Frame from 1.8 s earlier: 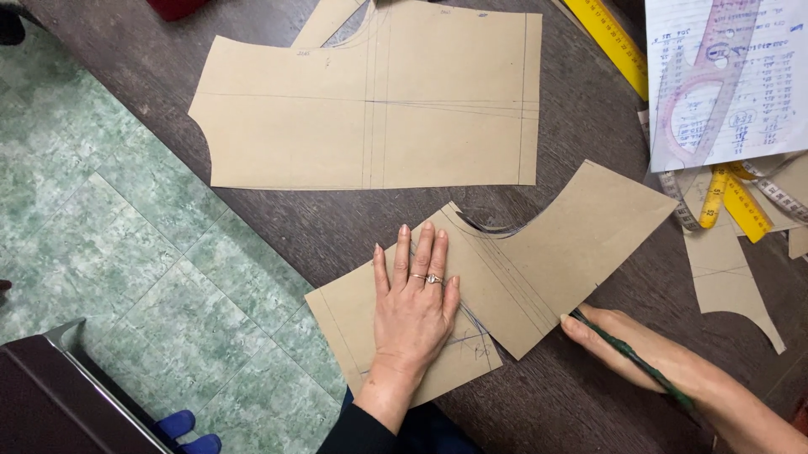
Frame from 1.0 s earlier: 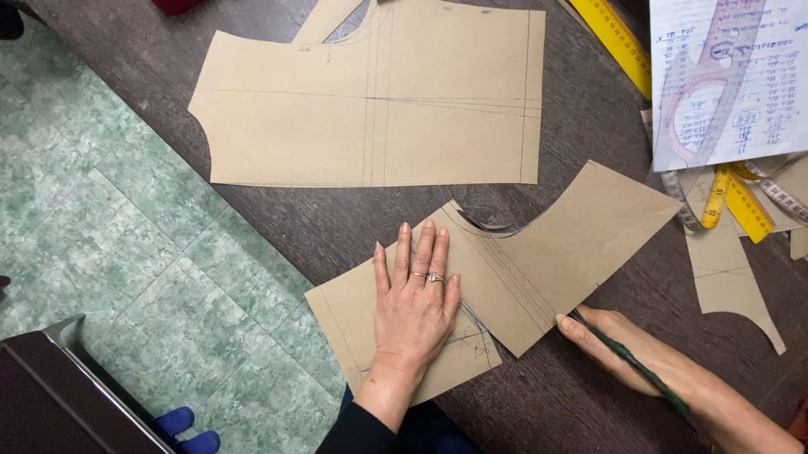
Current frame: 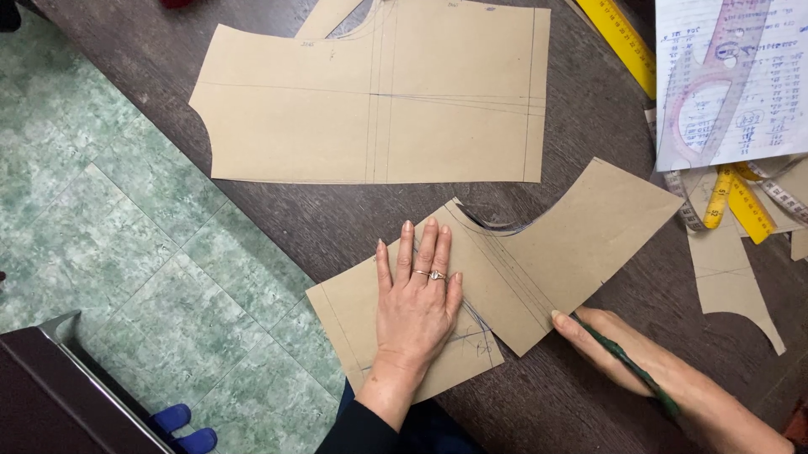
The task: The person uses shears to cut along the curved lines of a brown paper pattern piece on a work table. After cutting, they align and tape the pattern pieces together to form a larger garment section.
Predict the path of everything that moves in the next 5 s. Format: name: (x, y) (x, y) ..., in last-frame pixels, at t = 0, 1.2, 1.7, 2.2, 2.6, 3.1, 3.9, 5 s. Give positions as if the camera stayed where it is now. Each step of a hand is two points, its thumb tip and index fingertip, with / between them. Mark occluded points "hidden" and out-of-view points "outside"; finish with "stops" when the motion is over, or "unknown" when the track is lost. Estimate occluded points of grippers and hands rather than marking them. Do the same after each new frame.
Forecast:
green-handled tailor's shears: (579, 320) (578, 325) (578, 327) (579, 326) (574, 325) (576, 325) (691, 383) (731, 338)
brown paper pattern piece with taped darts: (489, 286) (488, 286) (488, 285) (488, 285) (488, 284) (490, 281) (469, 292) (436, 281)
left hand: (458, 275)/(448, 228) (459, 274)/(446, 228) (459, 275)/(447, 227) (460, 275)/(447, 229) (460, 273)/(447, 227) (461, 273)/(450, 226) (492, 240)/(502, 214) (373, 277)/(373, 231)
right hand: (555, 321)/(591, 349) (549, 317)/(593, 352) (550, 314)/(588, 358) (549, 312)/(586, 353) (544, 313)/(587, 355) (541, 312)/(582, 350) (655, 405)/(689, 418) (610, 302)/(619, 264)

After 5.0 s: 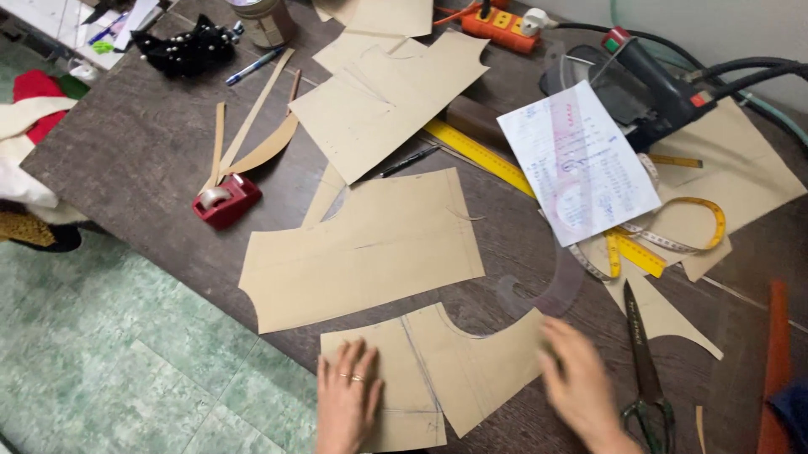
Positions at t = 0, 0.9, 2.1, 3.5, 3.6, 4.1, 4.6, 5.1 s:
brown paper pattern piece with taped darts: (423, 372) (428, 370) (458, 351) (470, 354) (475, 352) (574, 346) (487, 345) (347, 318)
plain brown paper bodice pattern piece: (366, 252) (366, 252) (366, 252) (385, 242) (376, 240) (322, 291) (352, 335) (292, 341)
left hand: (381, 381)/(373, 348) (399, 383)/(378, 344) (267, 333)/(244, 328) (270, 249)/(272, 243) (260, 248)/(270, 244) (190, 318)/(177, 318) (262, 336)/(231, 317) (305, 333)/(317, 324)
right hand: (542, 355)/(540, 327) (477, 321)/(481, 311) (491, 317)/(496, 321) (509, 341)/(525, 345) (517, 337)/(533, 341) (647, 342)/(630, 331) (485, 296)/(496, 301) (385, 331)/(386, 334)

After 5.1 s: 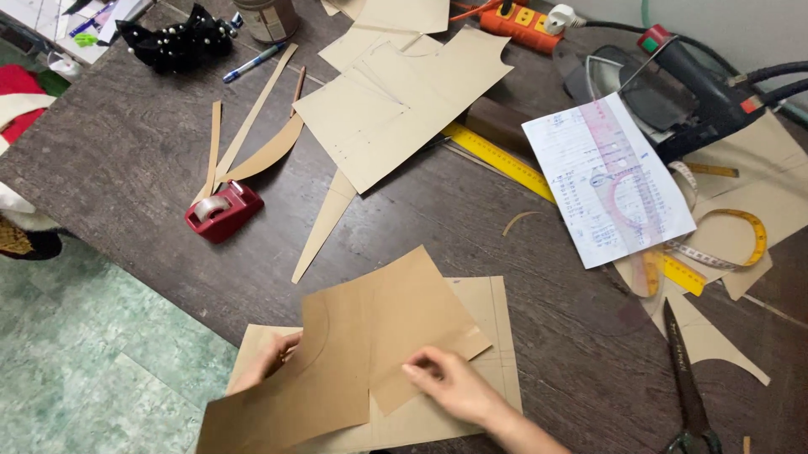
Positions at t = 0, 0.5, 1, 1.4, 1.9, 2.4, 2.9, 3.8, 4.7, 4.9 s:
brown paper pattern piece with taped darts: (360, 353) (383, 345) (395, 356) (404, 344) (404, 343) (406, 343) (405, 343) stops
left hand: (311, 371)/(325, 359) (320, 352)/(354, 343) (370, 323)/(358, 306) (381, 309)/(379, 290) (378, 310)/(385, 288) (378, 313)/(385, 290) (375, 313)/(385, 289) (375, 308)/(386, 287) stops
right hand: (405, 370)/(404, 373) (474, 307)/(486, 286) (492, 316)/(501, 290) (499, 307)/(497, 286) (504, 314)/(501, 287) (505, 313)/(500, 284) (505, 314)/(501, 287) (480, 314)/(496, 290) (464, 323)/(471, 290) (453, 325)/(458, 283)

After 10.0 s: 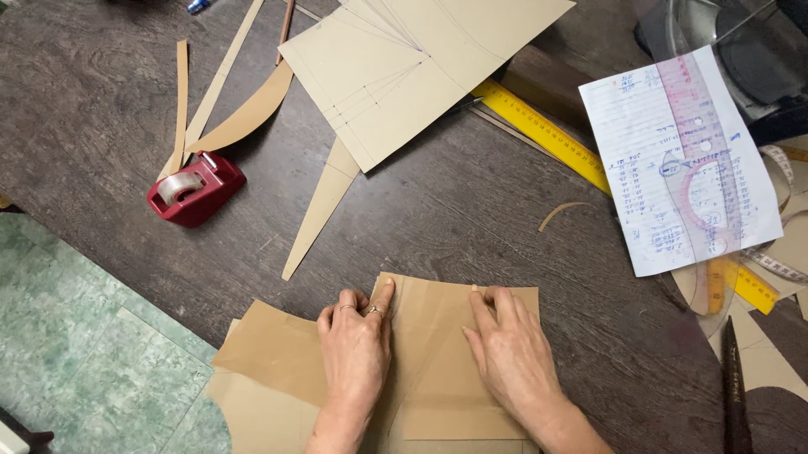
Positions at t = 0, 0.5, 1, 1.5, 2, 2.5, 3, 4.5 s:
brown paper pattern piece with taped darts: (408, 357) (406, 357) (408, 360) (409, 364) (409, 365) (400, 369) (407, 355) (563, 333)
left hand: (379, 314)/(388, 279) (380, 313)/(387, 281) (383, 318)/(383, 286) (378, 322)/(378, 289) (378, 323)/(379, 290) (365, 317)/(372, 284) (224, 368)/(147, 291) (287, 345)/(262, 325)
right hand: (465, 333)/(473, 293) (446, 329)/(443, 287) (445, 322)/(441, 287) (446, 320)/(441, 287) (448, 321)/(439, 287) (439, 410)/(440, 311) (578, 408)/(540, 359) (640, 394)/(630, 373)

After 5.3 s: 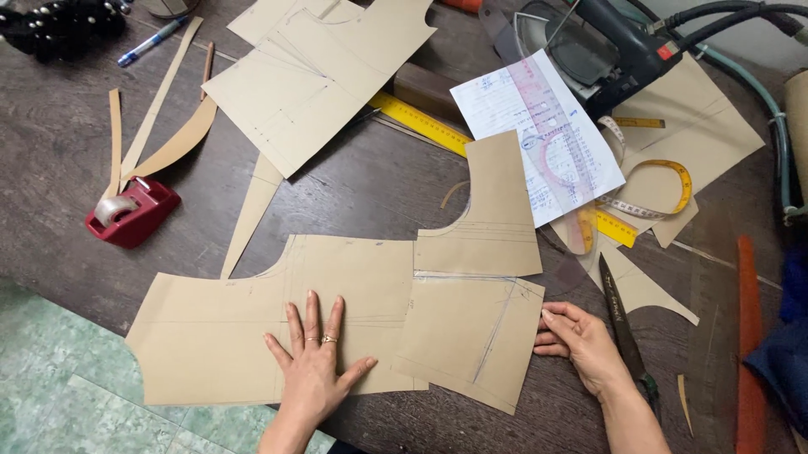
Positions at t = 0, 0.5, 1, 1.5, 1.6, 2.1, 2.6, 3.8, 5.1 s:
brown paper pattern piece with taped darts: (480, 280) (481, 280) (482, 281) (500, 289) (501, 289) (500, 288) (499, 287) (562, 265) (470, 342)
plain brown paper bodice pattern piece: (288, 325) (292, 324) (295, 320) (293, 319) (293, 320) (293, 318) (294, 316) (301, 330) (143, 267)
left hand: (374, 362)/(338, 300) (375, 360)/(338, 300) (386, 352)/(351, 288) (388, 351)/(353, 286) (388, 352)/(353, 286) (387, 349)/(352, 285) (387, 348)/(353, 284) (373, 395)/(370, 320) (297, 407)/(217, 382)
right hand: (545, 314)/(538, 311) (544, 315)/(538, 312) (536, 323)/(538, 314) (566, 320)/(567, 310) (566, 319)/(566, 311) (565, 317)/(565, 309) (565, 315)/(561, 308) (616, 321)/(600, 316) (367, 421)/(353, 363)

